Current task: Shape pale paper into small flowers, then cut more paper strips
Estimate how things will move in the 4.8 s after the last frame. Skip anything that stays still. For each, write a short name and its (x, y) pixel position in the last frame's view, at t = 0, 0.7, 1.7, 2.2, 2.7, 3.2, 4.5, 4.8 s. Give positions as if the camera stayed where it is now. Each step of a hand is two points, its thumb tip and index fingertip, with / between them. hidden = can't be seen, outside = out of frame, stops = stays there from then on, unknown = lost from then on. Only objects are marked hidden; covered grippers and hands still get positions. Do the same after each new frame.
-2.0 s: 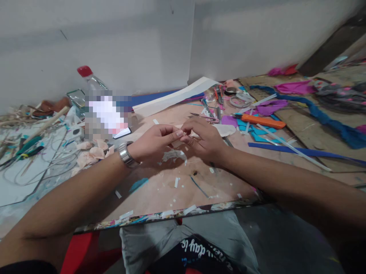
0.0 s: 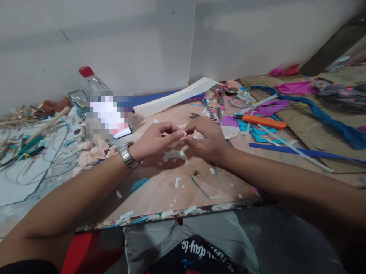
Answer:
right hand: (180, 141)/(185, 136) (178, 142)/(182, 136) (178, 144)/(177, 134) stops

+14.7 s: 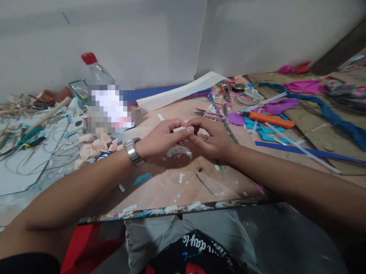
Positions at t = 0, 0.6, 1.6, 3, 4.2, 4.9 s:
pale crepe paper strip: (181, 129) (182, 131) (188, 133) stops
left hand: (196, 129)/(190, 137) (196, 130)/(191, 138) (198, 131)/(190, 140) (197, 134)/(190, 141) (199, 136)/(194, 140) (199, 135)/(195, 140)
right hand: (187, 137)/(185, 131) (187, 137)/(185, 132) (186, 141)/(186, 136) (186, 142)/(186, 137) stops

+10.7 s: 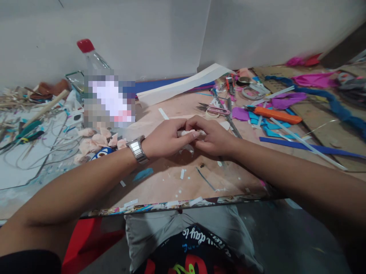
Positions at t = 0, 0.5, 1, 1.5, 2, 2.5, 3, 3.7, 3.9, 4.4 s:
pale crepe paper strip: (190, 132) (191, 133) (191, 133) (191, 134) (192, 134) (192, 135) (190, 136) (192, 134) (187, 128) (189, 124)
left hand: (201, 133)/(196, 136) (200, 135)/(195, 136) (201, 135)/(194, 136) (200, 135)/(193, 137) (200, 136)/(193, 137) (201, 136)/(194, 137) (199, 137)/(192, 138) (198, 135)/(194, 138) (196, 129)/(193, 133) (195, 122)/(190, 130)
right hand: (190, 140)/(189, 134) (192, 141)/(190, 135) (192, 141)/(190, 134) (194, 142)/(190, 135) (193, 142)/(190, 135) (193, 143)/(190, 135) (192, 144)/(190, 137) (191, 142)/(190, 136) (189, 136)/(187, 129) (189, 130)/(186, 121)

